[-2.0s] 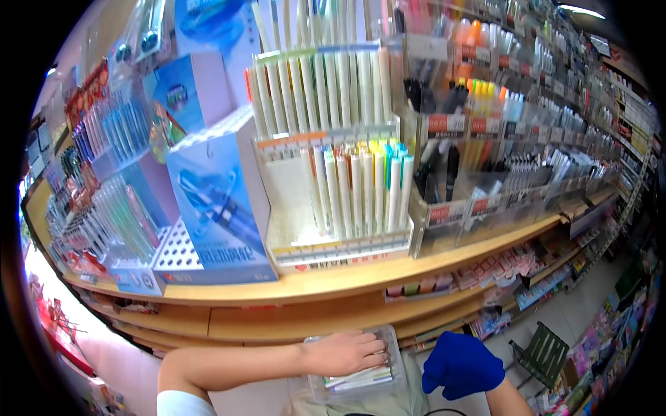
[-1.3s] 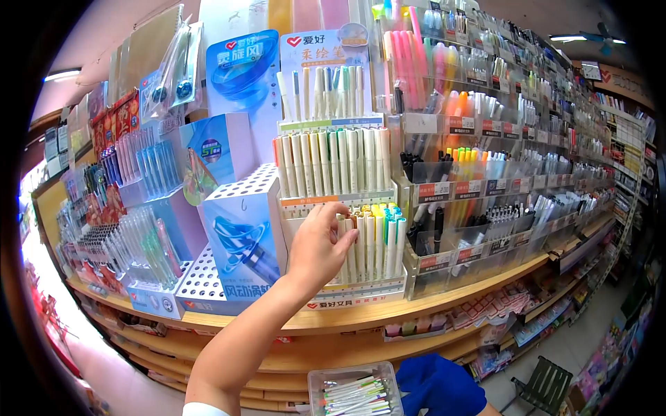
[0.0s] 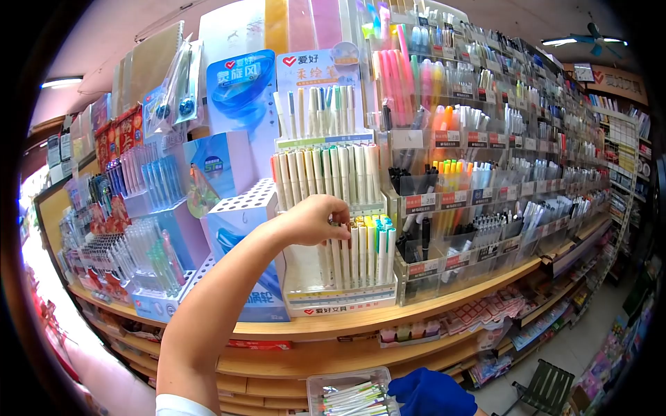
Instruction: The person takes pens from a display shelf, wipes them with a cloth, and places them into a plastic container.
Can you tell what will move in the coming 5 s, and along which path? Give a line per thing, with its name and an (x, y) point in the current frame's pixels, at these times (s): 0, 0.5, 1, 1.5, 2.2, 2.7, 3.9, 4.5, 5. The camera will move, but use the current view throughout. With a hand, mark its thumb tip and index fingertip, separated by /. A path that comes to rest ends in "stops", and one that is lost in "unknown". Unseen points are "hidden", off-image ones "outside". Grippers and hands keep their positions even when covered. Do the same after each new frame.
blue cloth: (431, 394) (426, 395) (427, 396) (427, 395) (429, 391) (404, 387) (386, 392) (394, 398) (395, 402)
bunch of white pens with green and orange clips: hidden hidden (337, 255) (336, 247) (329, 226) (386, 383) (369, 393) (359, 386) (360, 389)
left hand: (347, 237)/(342, 228) (341, 233)/(342, 224) (345, 231)/(344, 226) (347, 218)/(344, 213) (323, 186)/(321, 187) (382, 349)/(381, 348) (369, 368)/(366, 367) (356, 361)/(354, 361) (356, 364)/(356, 362)
right hand: outside outside outside outside (415, 414)/(419, 408) (381, 378)/(372, 380) (356, 399)/(358, 404) (366, 409)/(360, 410) outside/(359, 414)

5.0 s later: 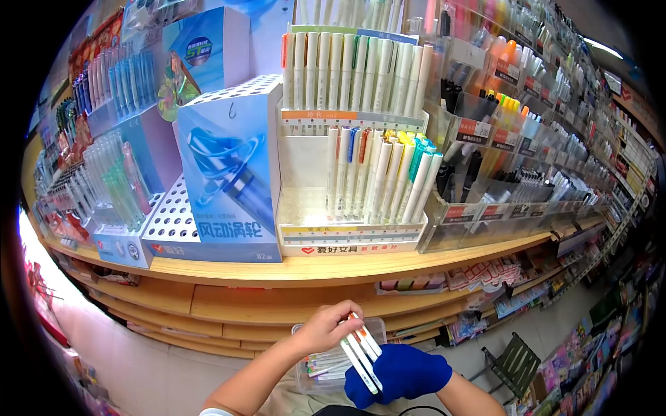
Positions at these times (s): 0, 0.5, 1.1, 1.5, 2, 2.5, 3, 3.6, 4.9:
blue cloth: (404, 373) (399, 373) (402, 375) (403, 374) (407, 367) (409, 355) (398, 349) (405, 342) (428, 323)
bunch of white pens with green and orange clips: (362, 354) (366, 353) (367, 348) (369, 332) (349, 330) (364, 350) (369, 361) (379, 345) (370, 339)
left hand: (360, 321)/(359, 318) (364, 327)/(367, 320) (364, 320)/(367, 315) (374, 340)/(385, 328) (367, 333)/(372, 334) (377, 359)/(376, 360) (386, 368)/(385, 373) (384, 366)/(389, 369) (362, 353)/(364, 343)
right hand: (374, 391)/(361, 385) (376, 394)/(363, 387) (369, 379)/(364, 380) (382, 359)/(365, 357) (373, 377)/(381, 366) (378, 358)/(372, 335) (369, 346)/(365, 329) (388, 324)/(383, 325) (392, 333)/(391, 311)

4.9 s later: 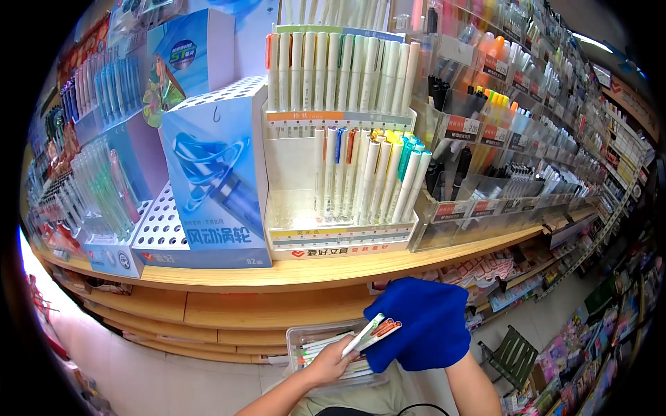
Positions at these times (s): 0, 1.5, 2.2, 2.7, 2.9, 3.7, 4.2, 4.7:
blue cloth: (423, 322) (402, 359) (432, 320) (402, 353) (410, 346) (392, 367) (416, 365) (443, 353)
bunch of white pens with green and orange clips: (365, 339) (380, 348) (383, 350) (380, 345) (392, 330) (357, 332) (328, 331) (336, 338)
left hand: (358, 354)/(360, 344) (377, 375)/(382, 381) (379, 373)/(382, 373) (380, 362)/(389, 368) (338, 336)/(369, 336) (365, 315)/(362, 312) (307, 299)/(324, 292) (323, 318)/(345, 302)
right hand: (387, 334)/(385, 312) (377, 364)/(376, 348) (397, 321)/(412, 310) (380, 344)/(381, 333) (391, 325)/(389, 324) (370, 355)/(368, 345) (387, 365)/(382, 369) (421, 351)/(430, 351)

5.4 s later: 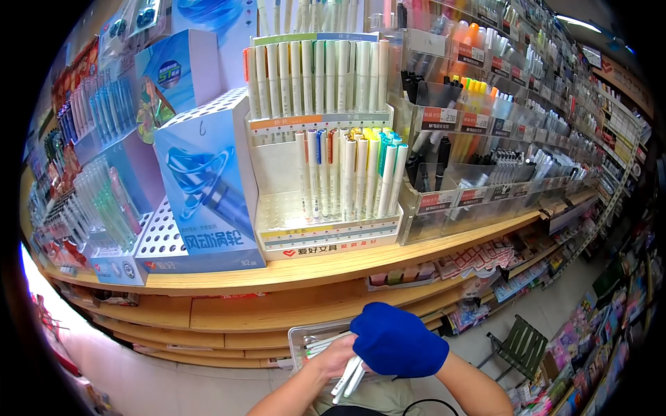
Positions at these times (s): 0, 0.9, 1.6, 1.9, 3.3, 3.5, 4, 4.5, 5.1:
blue cloth: (399, 340) (431, 321) (424, 334) (404, 347) (449, 338) (449, 346) (454, 348) (453, 353) (448, 355)
left hand: (366, 338)/(378, 342) (364, 351)/(376, 342) (368, 358)/(377, 342) (376, 364)/(387, 341) (353, 187)/(356, 155) (364, 158)/(365, 128) (365, 153)/(359, 135) (361, 135)/(359, 129) (358, 137)/(358, 131)
right hand: (367, 358)/(363, 337) (404, 324)/(421, 313) (396, 338)/(399, 321) (376, 355)/(379, 344) (425, 336)/(433, 316) (429, 337)/(436, 320) (435, 345)/(439, 337) (435, 345)/(438, 341) (422, 351)/(433, 341)

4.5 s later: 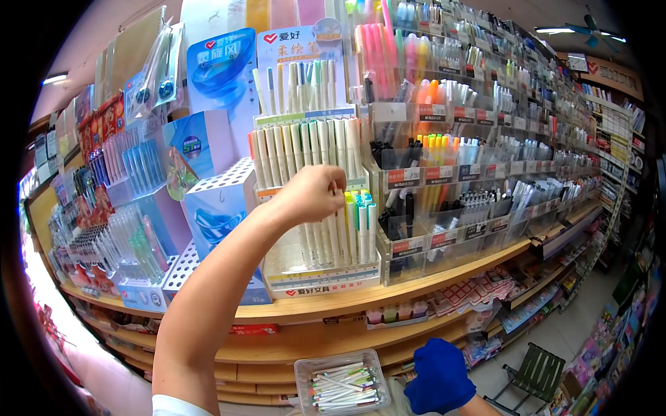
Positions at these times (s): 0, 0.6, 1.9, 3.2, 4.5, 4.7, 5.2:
blue cloth: (440, 378) (437, 380) (392, 362) (382, 366) (376, 375) stops
bunch of white pens with yellow and brown clips: (337, 229) (336, 231) (369, 349) (341, 358) (336, 353) stops
left hand: (338, 199)/(338, 195) (337, 201)/(338, 196) (363, 317)/(371, 307) (333, 337)/(349, 333) (339, 337)/(353, 335) (334, 337)/(350, 338) (321, 327)/(335, 327)
right hand: (422, 371)/(425, 367) (412, 377)/(422, 368) (364, 343)/(346, 344) (350, 375)/(340, 362) (345, 391)/(351, 377) (338, 391)/(347, 381) (343, 389)/(345, 385)

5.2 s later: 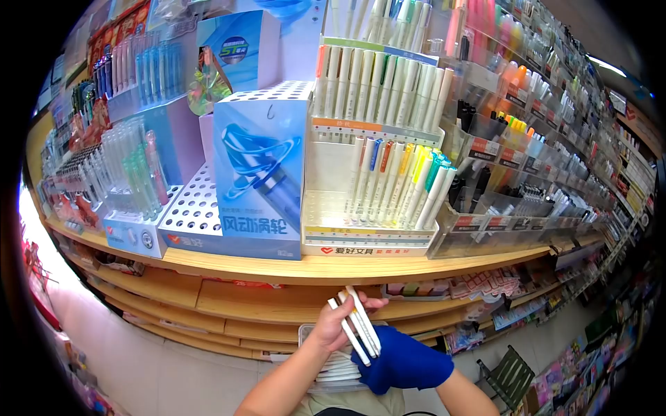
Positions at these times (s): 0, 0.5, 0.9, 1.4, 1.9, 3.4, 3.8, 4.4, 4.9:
blue cloth: (404, 362) (399, 368) (411, 345) (431, 336) (430, 340) (446, 334) (421, 357) (441, 342) (433, 343)
bunch of white pens with yellow and brown clips: (357, 326) (364, 319) (378, 335) (393, 351) (396, 355) (389, 352) (378, 364) (385, 363) (386, 363)
left hand: (350, 295)/(366, 297) (379, 327)/(386, 325) (394, 360)/(401, 348) (397, 366)/(394, 369) (399, 368)/(403, 361) (392, 362)/(398, 365) (394, 371)/(389, 377) (387, 363)/(409, 364) (387, 364)/(391, 375)
right hand: (366, 370)/(368, 365) (370, 370)/(370, 368) (385, 346)/(391, 331) (407, 324)/(406, 310) (395, 349)/(410, 324) (422, 327)/(432, 308) (394, 359)/(397, 342) (409, 347)/(416, 332) (408, 342)/(414, 330)

